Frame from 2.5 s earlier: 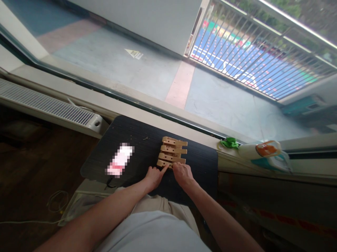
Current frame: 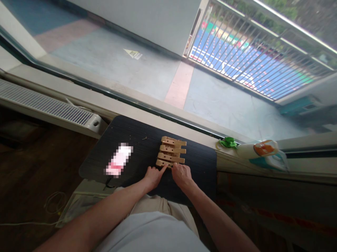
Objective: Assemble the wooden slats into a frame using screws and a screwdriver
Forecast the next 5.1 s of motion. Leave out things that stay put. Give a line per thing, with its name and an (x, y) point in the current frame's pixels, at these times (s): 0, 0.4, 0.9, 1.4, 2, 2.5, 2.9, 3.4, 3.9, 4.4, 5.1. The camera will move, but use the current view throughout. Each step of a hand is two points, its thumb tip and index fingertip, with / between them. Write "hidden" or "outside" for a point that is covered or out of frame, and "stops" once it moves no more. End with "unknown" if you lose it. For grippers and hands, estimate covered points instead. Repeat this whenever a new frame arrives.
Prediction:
left hand: (156, 180)/(167, 165) (156, 179)/(167, 165) (157, 179)/(167, 164) (156, 180)/(167, 165) (157, 179)/(167, 165) (156, 179)/(167, 164) (157, 178)/(167, 164) (156, 179)/(167, 164) (156, 179)/(166, 165) (157, 178)/(167, 165) (158, 166)/(156, 160)

